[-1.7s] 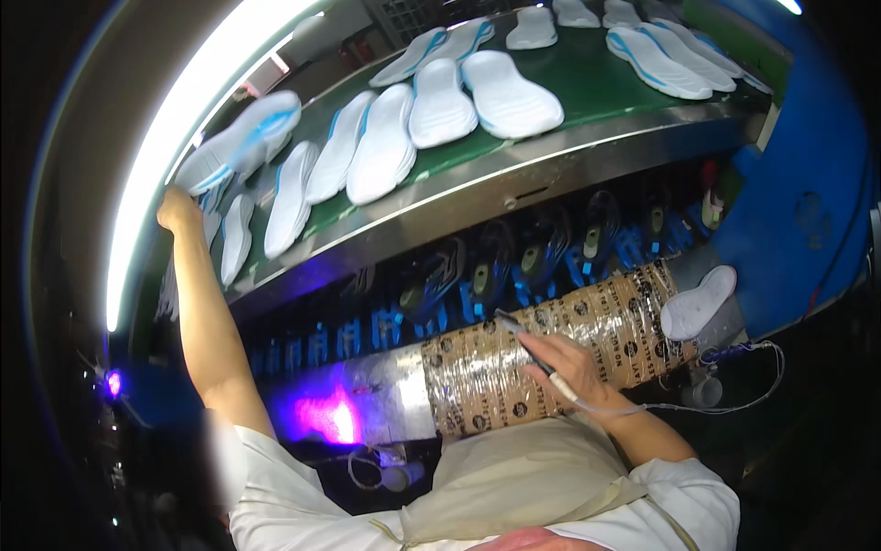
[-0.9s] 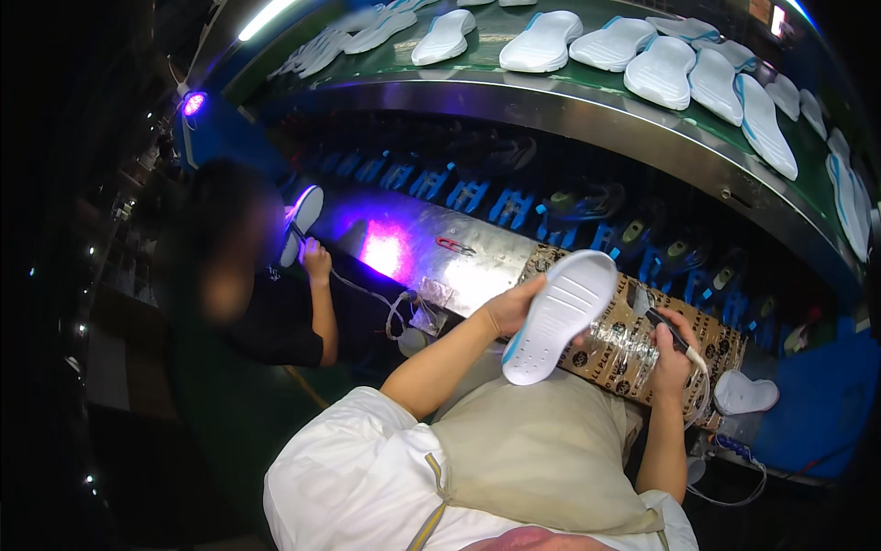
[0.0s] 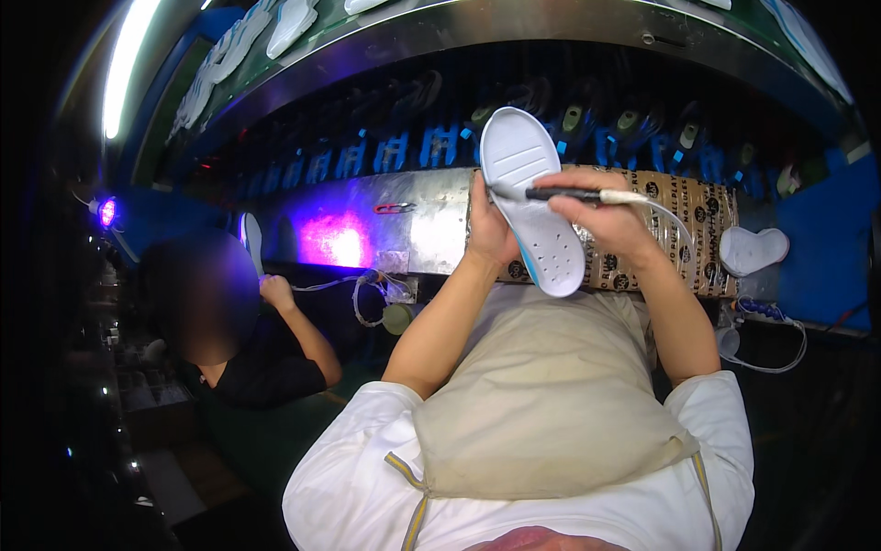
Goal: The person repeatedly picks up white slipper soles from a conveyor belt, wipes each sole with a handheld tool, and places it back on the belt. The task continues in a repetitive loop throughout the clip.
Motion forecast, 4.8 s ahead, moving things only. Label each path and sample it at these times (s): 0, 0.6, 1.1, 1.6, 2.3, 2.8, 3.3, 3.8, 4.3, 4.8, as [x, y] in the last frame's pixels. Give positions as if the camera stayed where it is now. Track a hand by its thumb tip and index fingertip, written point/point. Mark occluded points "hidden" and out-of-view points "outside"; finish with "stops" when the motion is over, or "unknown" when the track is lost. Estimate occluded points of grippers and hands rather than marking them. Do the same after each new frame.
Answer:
black-handled brush with tube: [567, 196] [544, 235] [562, 244] [583, 236] [603, 217] [624, 211] [647, 200] [639, 218] stops
white sole with blue stripe: [531, 201] [474, 173] [501, 133] [561, 168] [515, 191] [484, 156] [508, 252] outside outside outside
left hand: [477, 171]/[529, 154] [419, 143]/[497, 125] [433, 87]/[535, 98] [589, 103]/[577, 149] [524, 124]/[525, 161] [432, 119]/[491, 122] [493, 276]/[498, 246] outside outside outside
right hand: [551, 206]/[539, 185] [529, 258]/[515, 235] [545, 270]/[528, 247] [564, 245]/[548, 223] [583, 234]/[566, 210] [604, 220]/[593, 194] [639, 201]/[637, 186] [632, 217]/[632, 200] [628, 224]/[630, 209] [626, 221]/[627, 206]

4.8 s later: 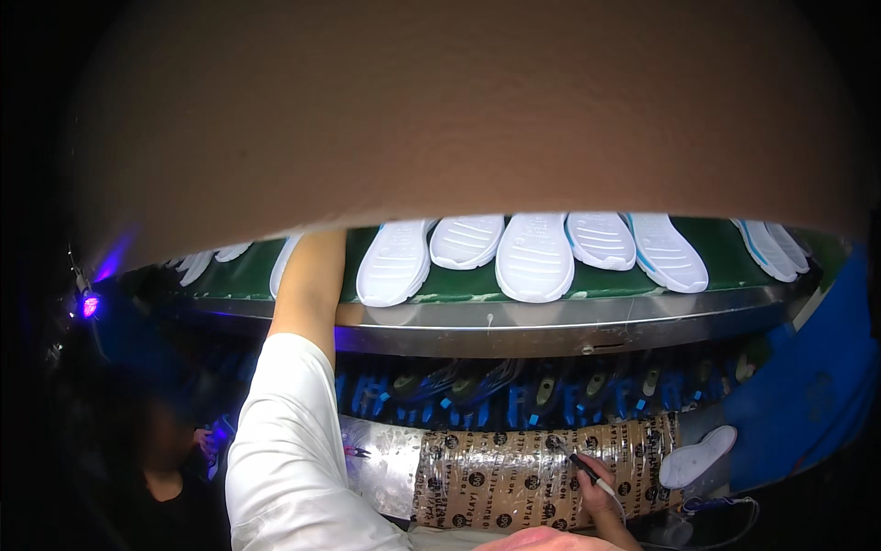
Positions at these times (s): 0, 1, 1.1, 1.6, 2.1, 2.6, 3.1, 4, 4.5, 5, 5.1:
black-handled brush with tube: [588, 471] [585, 455] [588, 457] [492, 455] [474, 466] [455, 503] [471, 502] [495, 511] [500, 503] [553, 458] [553, 454]
white sole with blue stripe: hidden [396, 487] [423, 500] [450, 474] [454, 471] [394, 446] [457, 421] [448, 461] [426, 449] [395, 468] [420, 471]
left hand: [353, 180]/[341, 183] [354, 418]/[367, 410] [386, 439]/[405, 431] [408, 443]/[458, 437] [404, 440]/[451, 427] [350, 415]/[417, 405] [422, 379]/[482, 392] [473, 428]/[469, 437] [420, 401]/[445, 416] [336, 460]/[371, 456] [360, 478]/[378, 470]
right hand: [578, 470]/[580, 456] [580, 457]/[579, 445] [577, 457]/[574, 446] [484, 459]/[478, 443] [462, 476]/[454, 459] [446, 520]/[434, 505] [465, 516]/[449, 503] [486, 512]/[469, 497] [491, 507]/[481, 491] [542, 462]/[542, 446] [545, 458]/[545, 444]

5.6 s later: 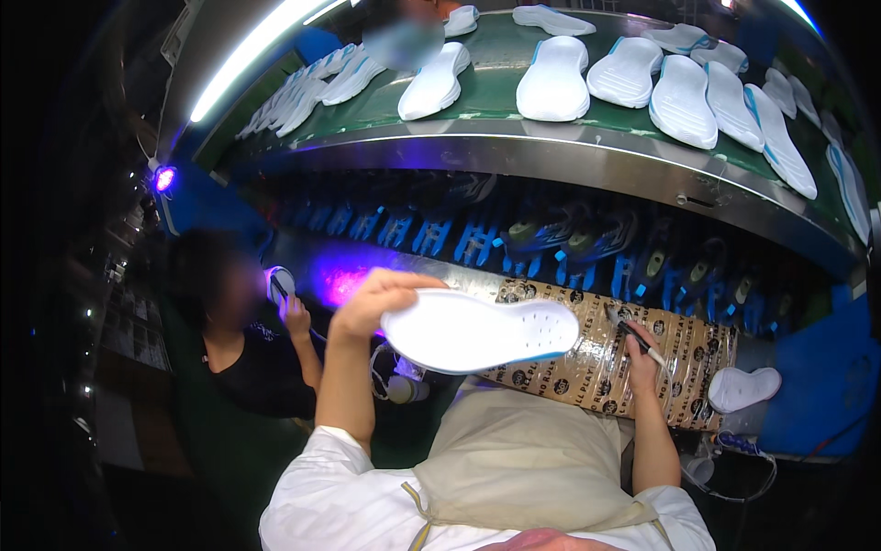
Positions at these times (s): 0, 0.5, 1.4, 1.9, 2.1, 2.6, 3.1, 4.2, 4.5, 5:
black-handled brush with tube: [635, 336] [628, 341] [626, 335] [608, 328] [574, 302] [550, 387] [612, 333] [599, 350] stops
white sole with blue stripe: [479, 332] [485, 12] [512, 24] stops
white sole with blue stripe: [434, 83] [434, 83] [430, 113] [509, 316] [524, 319] [508, 306] [480, 73] stops
white sole with blue stripe: hidden hidden hidden hidden hidden hidden hidden [436, 26] [400, 37] [355, 197]
left hand: [415, 296]/[442, 283] [446, 14]/[448, 30] [420, 111]/[413, 114] [466, 278]/[525, 279] [481, 278]/[538, 284] [474, 265]/[527, 271] [406, 49]/[432, 60] [429, 43]/[412, 44] [357, 34]/[346, 40] [282, 174]/[283, 163]
right hand: [627, 338]/[628, 324] [620, 342]/[621, 328] [619, 337]/[621, 323] [604, 326]/[600, 312] [562, 306]/[557, 291] [544, 389]/[538, 366] [601, 336]/[606, 316] [590, 352]/[595, 335] [590, 349]/[594, 331] [591, 343]/[595, 327]

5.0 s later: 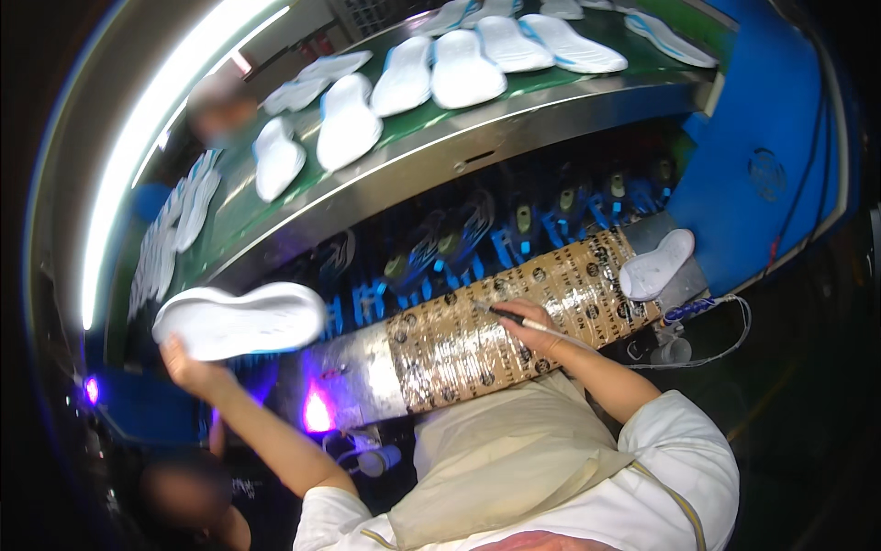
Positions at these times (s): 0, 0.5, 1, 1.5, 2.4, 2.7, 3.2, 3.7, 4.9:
black-handled brush with tube: [511, 317] [497, 308] [432, 343] [429, 375] [444, 372] [450, 358] [461, 344] [466, 338] [516, 303]
white sole with blue stripe: [240, 321] [421, 364] [428, 342] [382, 340] [414, 302] [418, 318] [402, 336] [399, 344] [206, 159]
left hand: [175, 332]/[171, 322] [369, 352]/[421, 326] [377, 334]/[416, 304] [333, 332]/[375, 297] [371, 255]/[413, 260] [418, 256]/[429, 286] [393, 285]/[406, 305] [379, 301]/[404, 309] [175, 209]/[197, 197]
right hand: [502, 322]/[496, 307] [489, 312]/[481, 300] [427, 347]/[409, 335] [423, 379]/[403, 369] [438, 387]/[416, 377] [445, 374]/[422, 363] [456, 358]/[434, 346] [465, 348]/[447, 339] [509, 309]/[505, 297]

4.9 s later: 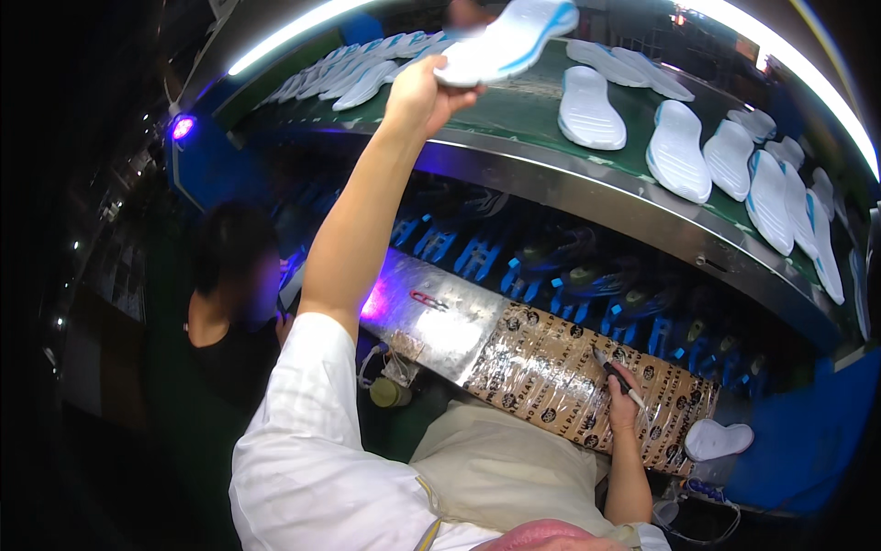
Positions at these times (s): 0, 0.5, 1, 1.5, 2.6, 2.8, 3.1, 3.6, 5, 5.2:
black-handled brush with tube: [618, 377] [616, 380] [619, 376] [640, 379] [549, 385] [552, 400] [561, 387] [566, 385] [588, 395] [587, 393]
white sole with blue stripe: hidden [448, 69] [423, 128] [509, 314] [523, 312] [527, 302] [563, 310] [544, 331] [503, 97] [503, 97]
left hand: [443, 55]/[466, 64] [427, 87]/[425, 80] [426, 97]/[411, 93] [497, 280]/[525, 277] [486, 256]/[549, 276] [497, 238]/[561, 265] [584, 244]/[595, 286] [609, 302]/[583, 308] [416, 85]/[420, 79] [422, 79]/[428, 70]
right hand: [610, 377]/[614, 366] [609, 381]/[613, 367] [611, 375]/[615, 361] [630, 373]/[630, 359] [531, 395]/[528, 376] [532, 409]/[528, 389] [534, 399]/[530, 380] [547, 392]/[541, 372] [580, 401]/[581, 380] [577, 400]/[579, 379]

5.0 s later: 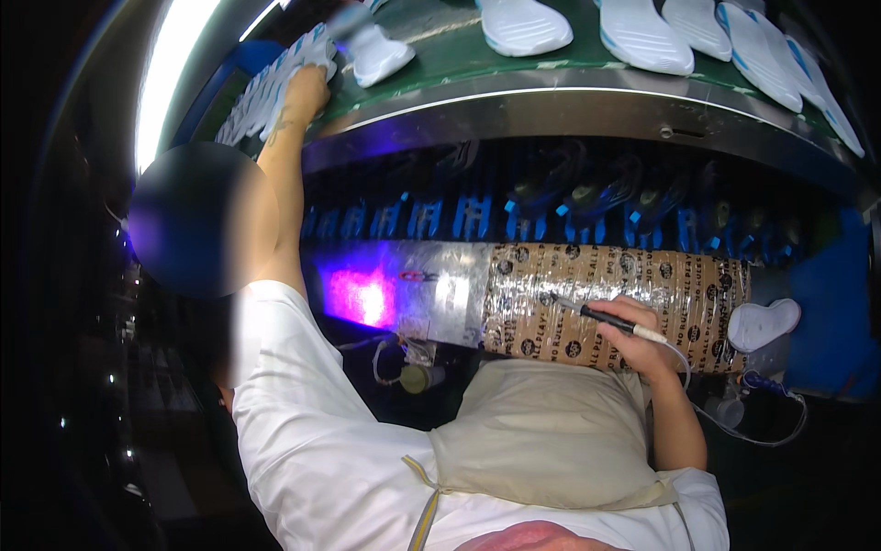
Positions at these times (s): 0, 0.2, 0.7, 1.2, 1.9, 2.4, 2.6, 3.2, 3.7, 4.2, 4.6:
black-handled brush with tube: [608, 320] [606, 318] [627, 325] [629, 307] [572, 265] [557, 337] [562, 343] [583, 358] [588, 353] [593, 354] [639, 301]
white sole with blue stripe: [317, 58] [317, 62] [346, 91] [342, 129] [545, 296] [517, 256] [519, 231] [584, 274] [547, 286] [524, 309] [350, 134]
left hand: [323, 81]/[325, 73] [323, 73]/[325, 62] [322, 76]/[319, 79] [330, 130]/[317, 120] [498, 260]/[552, 253] [468, 222]/[531, 214] [468, 198]/[537, 196] [627, 239]/[613, 241] [593, 254]/[580, 251] [547, 274]/[549, 278] [275, 87]/[351, 65]
right hand: [601, 328]/[596, 306] [598, 328]/[593, 306] [614, 330]/[611, 308] [620, 311]/[617, 290] [556, 273]/[551, 251] [548, 336]/[535, 317] [553, 351]/[541, 333] [575, 357]/[559, 338] [581, 355]/[565, 336] [585, 362]/[574, 340] [627, 309]/[626, 287]

